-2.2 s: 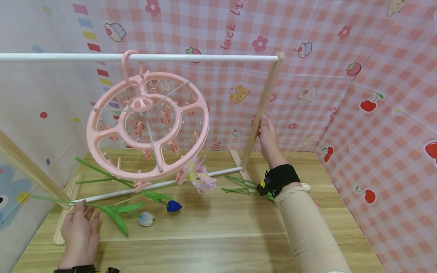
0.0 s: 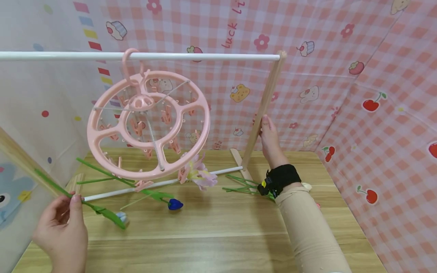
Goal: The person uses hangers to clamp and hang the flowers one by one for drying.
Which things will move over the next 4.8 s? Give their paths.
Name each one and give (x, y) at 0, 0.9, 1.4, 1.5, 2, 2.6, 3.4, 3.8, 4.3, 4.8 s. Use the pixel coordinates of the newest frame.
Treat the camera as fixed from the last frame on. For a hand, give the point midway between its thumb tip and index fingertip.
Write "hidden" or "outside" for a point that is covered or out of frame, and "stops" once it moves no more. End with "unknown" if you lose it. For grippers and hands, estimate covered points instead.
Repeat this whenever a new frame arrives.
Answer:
pink round clip hanger: (148, 121) (148, 121) (148, 121) (148, 121) (148, 121) (148, 121) (149, 121) (153, 122) (157, 124) (155, 126)
light blue tulip: (88, 204) (89, 204) (89, 203) (90, 203) (89, 203) (92, 205) (96, 206) (98, 207) (102, 209) (121, 217)
right hand: (258, 116) (258, 116) (259, 116) (260, 116) (257, 133) (218, 136) (202, 135) (209, 144) (210, 154) (204, 156)

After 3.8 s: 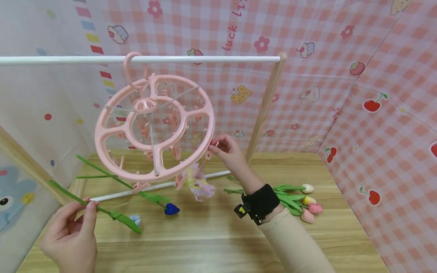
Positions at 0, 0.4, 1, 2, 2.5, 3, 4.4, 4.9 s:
light blue tulip: (100, 209) (104, 211) (123, 219) (91, 224) (71, 229) (81, 230) (144, 213) (157, 199)
left hand: (95, 201) (99, 203) (116, 208) (82, 213) (60, 218) (71, 218) (138, 201) (149, 188)
right hand: (210, 145) (211, 156) (205, 158) (204, 160) (203, 160) (203, 160) (190, 177) (187, 178)

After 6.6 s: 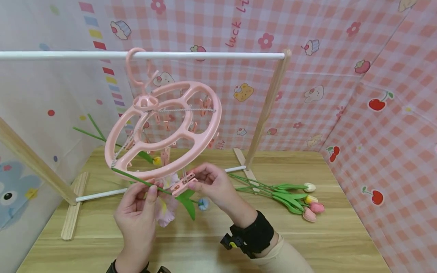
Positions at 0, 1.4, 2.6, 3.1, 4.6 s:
light blue tulip: (165, 191) (165, 193) (163, 195) (164, 190) (180, 174)
right hand: (191, 178) (189, 180) (187, 180) (187, 176) (233, 174)

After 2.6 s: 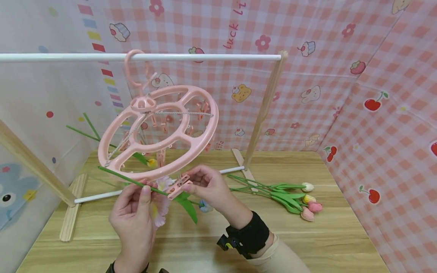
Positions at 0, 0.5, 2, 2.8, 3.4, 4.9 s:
pink round clip hanger: (158, 129) (159, 127) (151, 121) stops
light blue tulip: (163, 193) (163, 187) (196, 155) stops
right hand: (186, 180) (186, 176) (232, 174) (257, 184) (262, 186) (264, 190)

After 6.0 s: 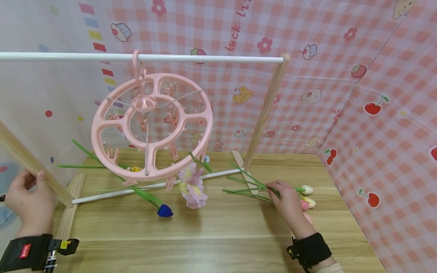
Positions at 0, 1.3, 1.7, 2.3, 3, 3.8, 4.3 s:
deep pink tulip: (270, 190) (268, 189) (264, 190) (246, 195) (213, 197) (201, 202) (191, 198)
left hand: (44, 168) (34, 166) (80, 178) (174, 201) (197, 198) (197, 199) (187, 196)
right hand: (263, 185) (258, 184) (253, 184) (237, 189) (214, 194) (202, 199) (215, 166)

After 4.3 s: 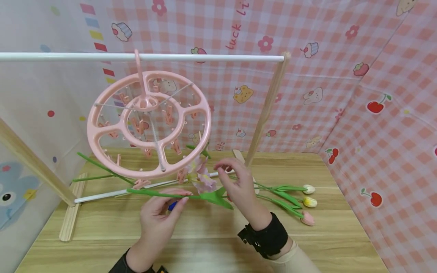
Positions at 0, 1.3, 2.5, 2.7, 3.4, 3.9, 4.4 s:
pink round clip hanger: (150, 121) (148, 121) (162, 124) (161, 125) (159, 126) stops
right hand: (216, 166) (205, 111) (209, 138) (214, 138) (202, 140) (199, 154) (194, 167)

